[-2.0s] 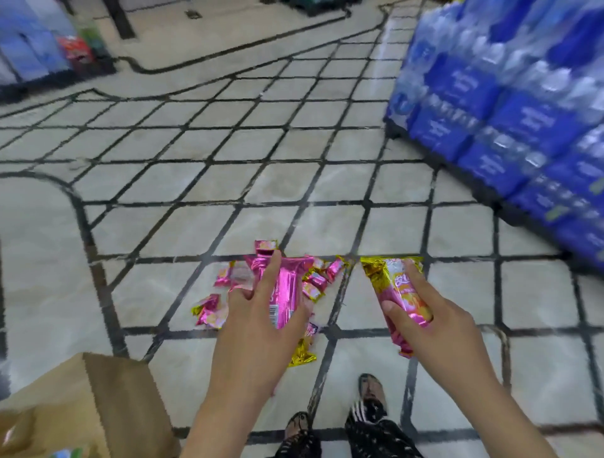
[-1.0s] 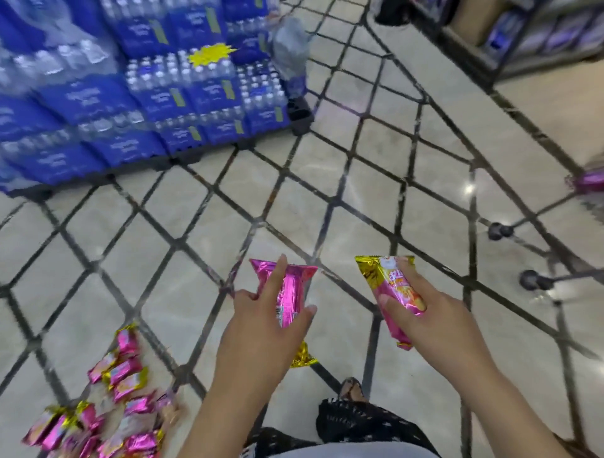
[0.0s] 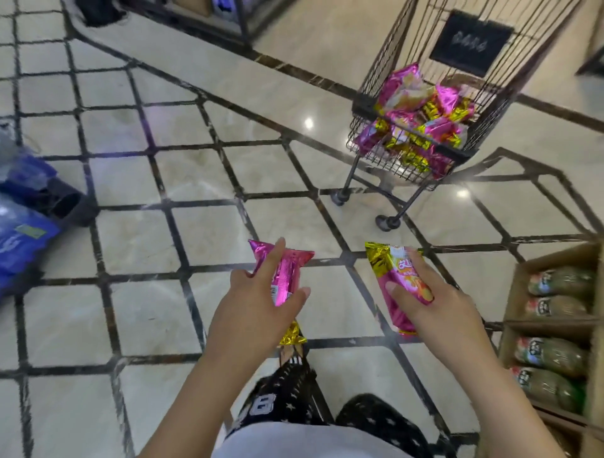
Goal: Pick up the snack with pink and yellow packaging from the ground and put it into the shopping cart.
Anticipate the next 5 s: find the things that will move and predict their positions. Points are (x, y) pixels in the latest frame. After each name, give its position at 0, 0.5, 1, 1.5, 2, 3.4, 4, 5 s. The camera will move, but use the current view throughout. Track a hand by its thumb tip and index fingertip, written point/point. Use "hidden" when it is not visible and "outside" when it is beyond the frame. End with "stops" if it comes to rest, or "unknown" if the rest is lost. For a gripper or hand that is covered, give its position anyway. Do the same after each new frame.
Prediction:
pink and yellow snack packet: (285, 279) (409, 140) (480, 65) (444, 12) (447, 18) hidden hidden hidden
pink and yellow snack packet: (400, 280) (507, 175) (561, 81) (499, 44) (495, 65) hidden hidden hidden
left hand: (310, 281)/(286, 231) (428, 141)/(411, 105) (497, 69)/(481, 40) (452, 18)/outside (461, 43)/(455, 28) outside outside outside
right hand: (394, 278)/(409, 241) (504, 167)/(517, 150) (558, 72)/(568, 61) (492, 35)/(514, 39) (494, 57)/(519, 73) outside outside outside

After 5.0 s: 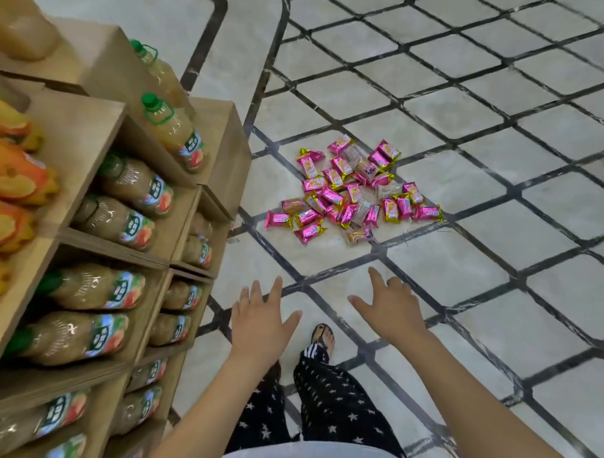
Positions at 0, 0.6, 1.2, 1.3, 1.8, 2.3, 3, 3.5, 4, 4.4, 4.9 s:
pink and yellow snack packet: (279, 219) (279, 219) (283, 218) (283, 219) (283, 226) (288, 185) (295, 32) outside (355, 64) (418, 140) (477, 308)
pink and yellow snack packet: (310, 232) (310, 232) (310, 232) (305, 233) (308, 235) (315, 188) (347, 44) (430, 16) (425, 101) (437, 234) (445, 454)
left hand: (299, 306)/(277, 272) (286, 243)/(274, 221) (282, 232)/(287, 214) (284, 227)/(288, 213) (286, 234)/(288, 216) (293, 188)/(286, 171) (304, 35)/outside (351, 8)/outside (367, 83)/(367, 30) (415, 160)/(438, 108) (468, 323)/(531, 281)
right hand: (351, 291)/(373, 264) (325, 242)/(338, 226) (314, 240)/(302, 225) (314, 239)/(302, 225) (311, 242)/(305, 227) (314, 192)/(319, 174) (338, 60)/(360, 17) (412, 35)/outside (408, 109)/(460, 80) (425, 228)/(486, 238) (442, 435)/outside

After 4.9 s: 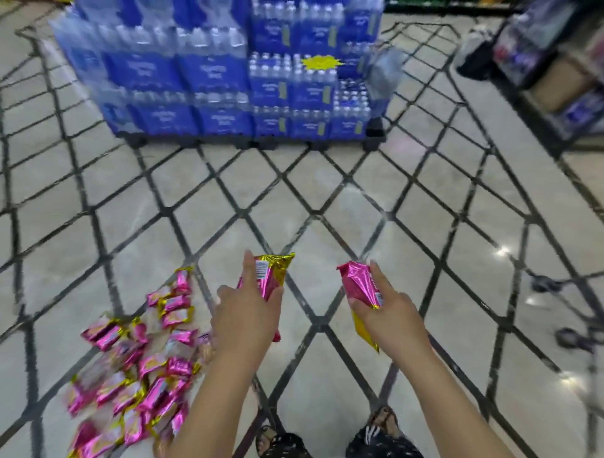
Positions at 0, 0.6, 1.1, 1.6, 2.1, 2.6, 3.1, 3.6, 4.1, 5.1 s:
pink and yellow snack packet: (268, 279) (520, 276) outside outside outside outside outside hidden hidden hidden
pink and yellow snack packet: (361, 293) (597, 310) outside outside outside outside outside hidden hidden hidden
left hand: (279, 281)/(244, 245) (531, 281)/(506, 238) outside outside outside outside outside outside outside (579, 296)/(566, 331)
right hand: (352, 294)/(372, 256) (589, 307)/outside outside outside outside outside outside outside outside (553, 267)/(500, 261)

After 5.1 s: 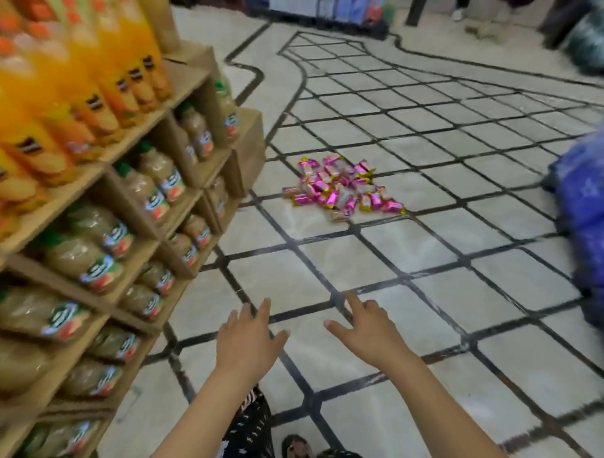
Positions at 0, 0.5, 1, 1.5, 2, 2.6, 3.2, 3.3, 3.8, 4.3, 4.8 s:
pink and yellow snack packet: hidden (320, 185) (320, 185) (320, 185) (320, 185) (318, 192) (324, 152) (327, 141) (352, 115) (363, 136) (380, 214)
pink and yellow snack packet: hidden (331, 199) (331, 199) (331, 199) (331, 199) (331, 196) (354, 158) (360, 148) (386, 134) (368, 179) (331, 268)
left hand: (289, 325)/(267, 292) (271, 222)/(261, 199) (313, 162)/(304, 148) (323, 151)/(313, 144) (324, 171)/(321, 161) (318, 196)/(324, 185) (327, 157)/(332, 147) (331, 145)/(335, 136) (353, 121)/(361, 105) (359, 139)/(378, 134) (374, 216)/(402, 219)
right hand: (325, 318)/(345, 291) (301, 232)/(328, 223) (347, 175)/(364, 177) (368, 165)/(381, 168) (343, 178)/(354, 179) (325, 199)/(338, 194) (347, 163)/(362, 153) (353, 152)/(369, 143) (375, 136)/(400, 128) (360, 171)/(383, 184) (331, 253)/(339, 287)

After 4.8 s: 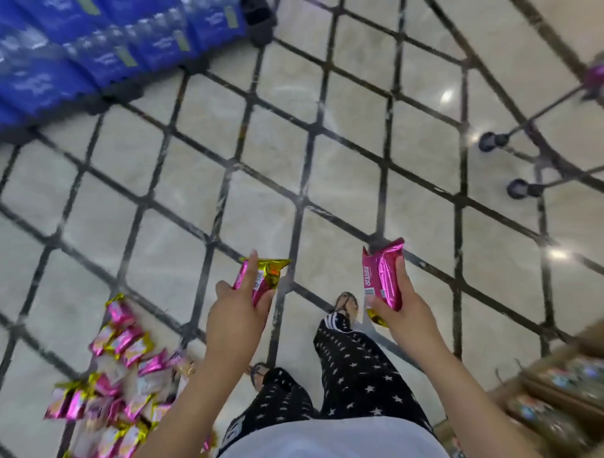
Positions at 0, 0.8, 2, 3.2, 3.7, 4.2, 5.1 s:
pink and yellow snack packet: (259, 280) (488, 150) outside outside hidden hidden hidden
pink and yellow snack packet: (383, 278) (568, 205) outside outside hidden hidden hidden
left hand: (271, 283)/(248, 246) (496, 160)/(498, 117) outside outside outside outside (577, 295)/(591, 344)
right hand: (368, 294)/(399, 251) (564, 199)/(600, 196) outside outside outside outside (495, 275)/(439, 282)

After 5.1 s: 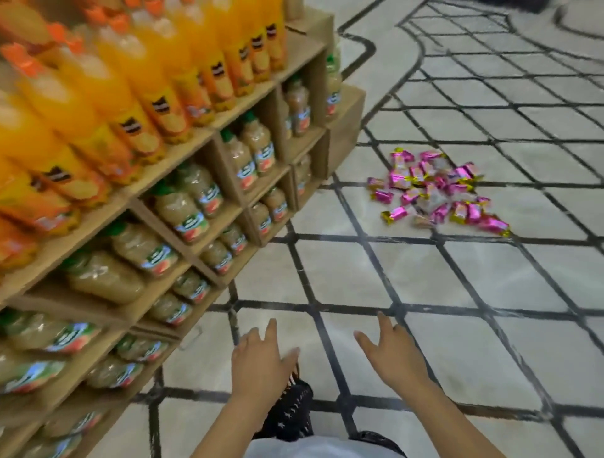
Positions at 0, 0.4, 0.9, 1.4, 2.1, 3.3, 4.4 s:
pink and yellow snack packet: (395, 214) (395, 214) (395, 214) (395, 214) (397, 213) (449, 121) (517, 56)
bread in clear wrapper: (425, 221) (425, 221) (425, 221) (425, 221) (417, 222) (497, 132) (570, 99)
left hand: (297, 340)/(270, 313) (329, 250)/(314, 226) (422, 184)/(406, 167) (419, 199)/(417, 182) (398, 222)/(405, 207) (455, 124)/(457, 103) (522, 63)/(534, 30)
right hand: (357, 327)/(380, 308) (384, 260)/(408, 255) (457, 198)/(470, 199) (442, 208)/(453, 198) (421, 229)/(421, 212) (488, 139)/(511, 117) (552, 98)/(601, 83)

